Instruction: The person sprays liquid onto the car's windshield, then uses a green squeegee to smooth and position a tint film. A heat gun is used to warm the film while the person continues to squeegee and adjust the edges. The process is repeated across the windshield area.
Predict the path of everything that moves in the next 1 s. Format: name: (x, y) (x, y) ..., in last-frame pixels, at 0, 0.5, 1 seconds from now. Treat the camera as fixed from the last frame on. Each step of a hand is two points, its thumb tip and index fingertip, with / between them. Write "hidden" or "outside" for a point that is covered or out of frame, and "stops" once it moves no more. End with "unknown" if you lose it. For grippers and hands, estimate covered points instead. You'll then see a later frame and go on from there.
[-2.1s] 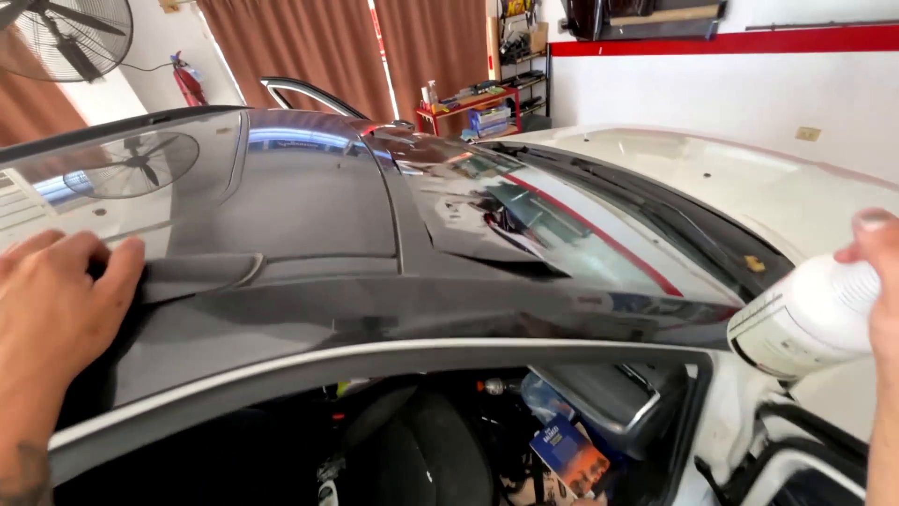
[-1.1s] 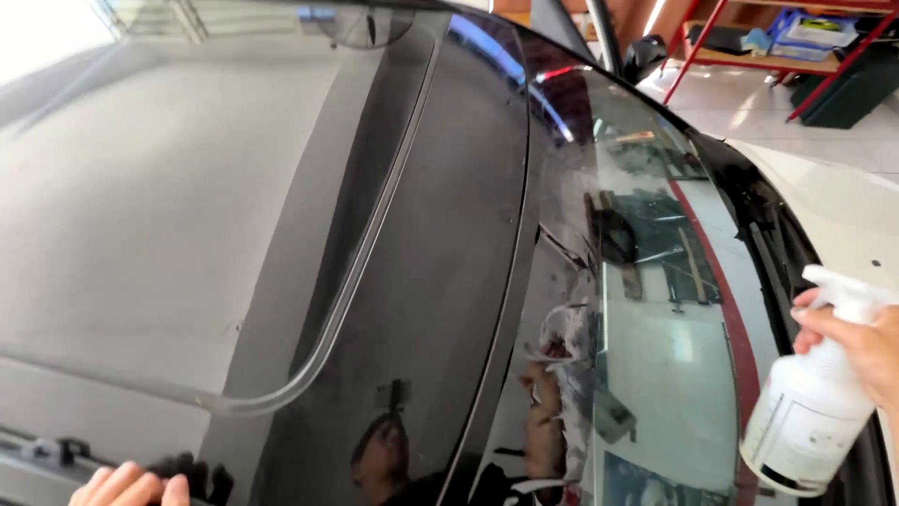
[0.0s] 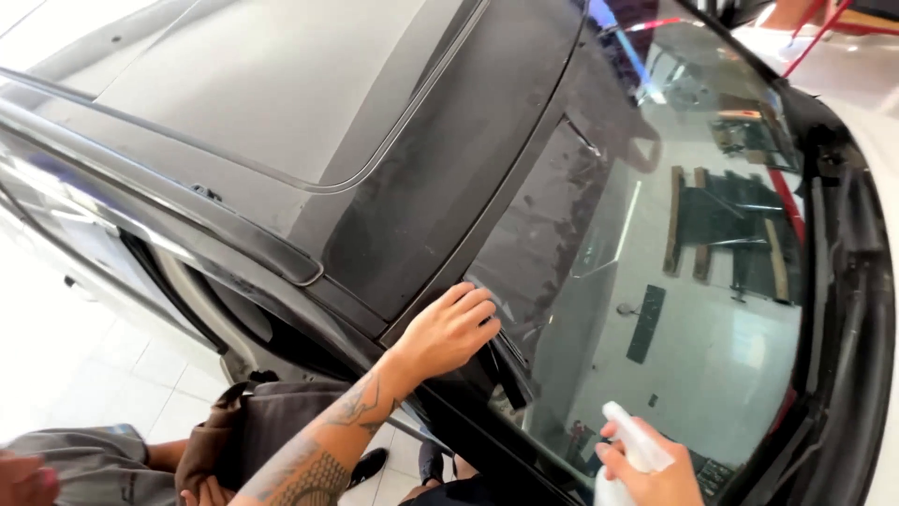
white spray bottle: (625, 464) (633, 449) (622, 438)
dark tint film strip: (562, 197) (619, 231) (747, 163)
left hand: (484, 318)/(481, 329) (622, 170)/(621, 188) (781, 46)/(788, 74)
right hand: (604, 446)/(604, 442) (613, 416)/(611, 398) (613, 380)/(619, 387)

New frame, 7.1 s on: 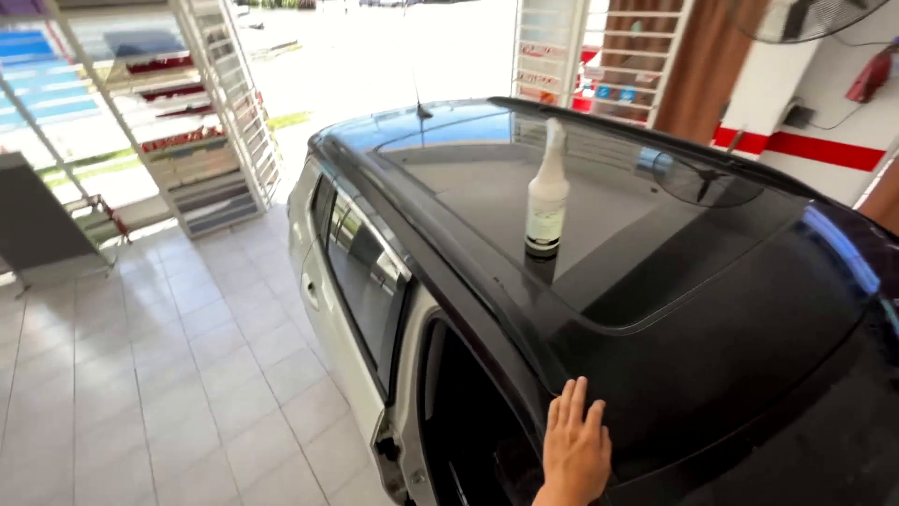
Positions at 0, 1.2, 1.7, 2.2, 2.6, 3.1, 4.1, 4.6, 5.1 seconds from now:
green squeegee: hidden hidden outside outside outside (881, 382) outside outside outside
left hand: (602, 425)/(600, 400) (609, 429)/(598, 405) (609, 437)/(601, 412) (586, 401)/(582, 398) (601, 393)/(597, 375) (599, 389)/(596, 374) (592, 387)/(584, 370) stops

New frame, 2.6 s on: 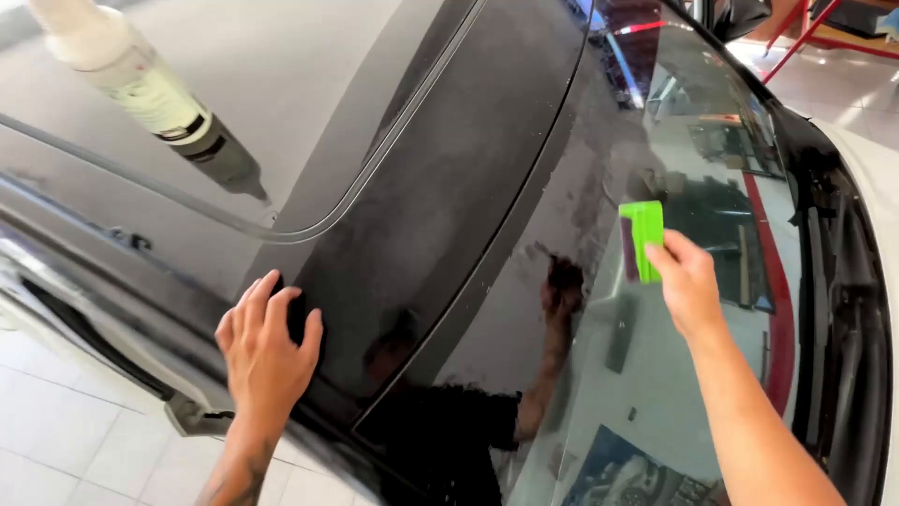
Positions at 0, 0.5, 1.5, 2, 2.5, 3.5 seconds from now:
green squeegee: (642, 240) (591, 133) (412, 482) (453, 472) (455, 449) (367, 397)
left hand: (310, 314)/(295, 295) (310, 306)/(297, 292) (301, 309)/(281, 296) stops
right hand: (650, 247)/(640, 249) (613, 148)/(604, 135) (429, 499)/(424, 480) (464, 472)/(446, 468) (479, 437)/(455, 442) (381, 377)/(377, 381)

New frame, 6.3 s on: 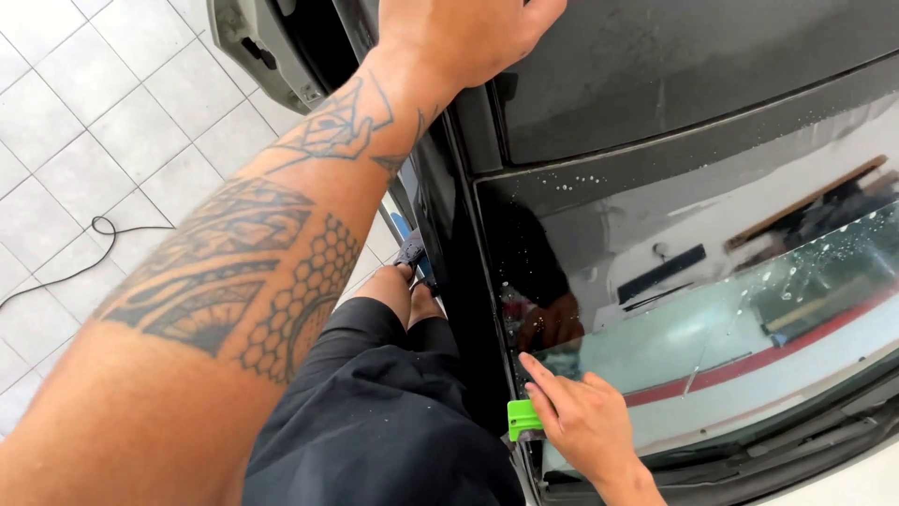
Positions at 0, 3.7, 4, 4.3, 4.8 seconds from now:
green squeegee: (525, 419) (559, 413) (558, 412) (560, 413) (539, 414)
dark tint film strip: (709, 211) (730, 209) (731, 210) (731, 211) (741, 204)
right hand: (535, 383)/(524, 356) (582, 364)/(585, 362) (581, 365)/(584, 364) (583, 365)/(589, 365) (565, 365)/(567, 368)

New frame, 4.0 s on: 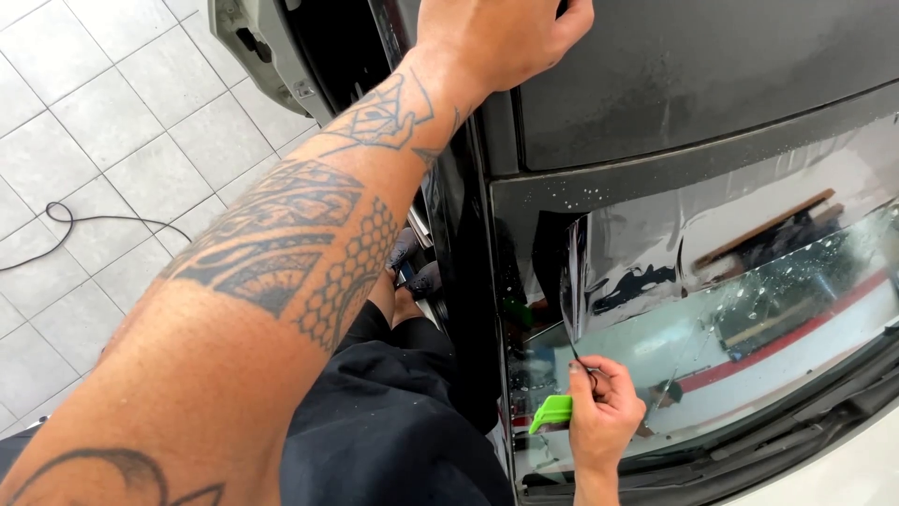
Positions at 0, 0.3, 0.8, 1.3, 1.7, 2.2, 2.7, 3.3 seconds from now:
green squeegee: (552, 412) (554, 412) (535, 413) (547, 414) (551, 390) (554, 393) (582, 383) (565, 382)
dark tint film strip: (716, 225) (717, 226) (729, 220) (760, 217) (808, 234) (873, 230) (895, 222) (871, 217)
right hand: (575, 367)/(578, 366) (577, 367)/(582, 367) (560, 366)/(563, 369) (574, 365)/(557, 367) (561, 340)/(521, 343) (575, 346)/(530, 335) (604, 337)/(568, 366) (581, 338)/(564, 367)

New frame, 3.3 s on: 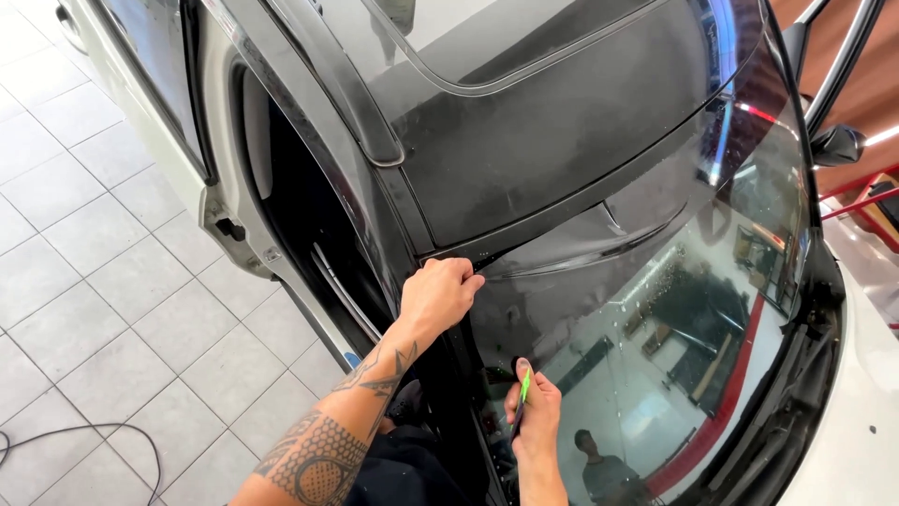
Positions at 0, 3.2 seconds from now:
green squeegee: (521, 399) (555, 435)
dark tint film strip: (625, 225) (679, 213)
left hand: (475, 276)/(458, 296) (545, 337)/(548, 278)
right hand: (521, 360)/(518, 389) (550, 417)/(538, 426)

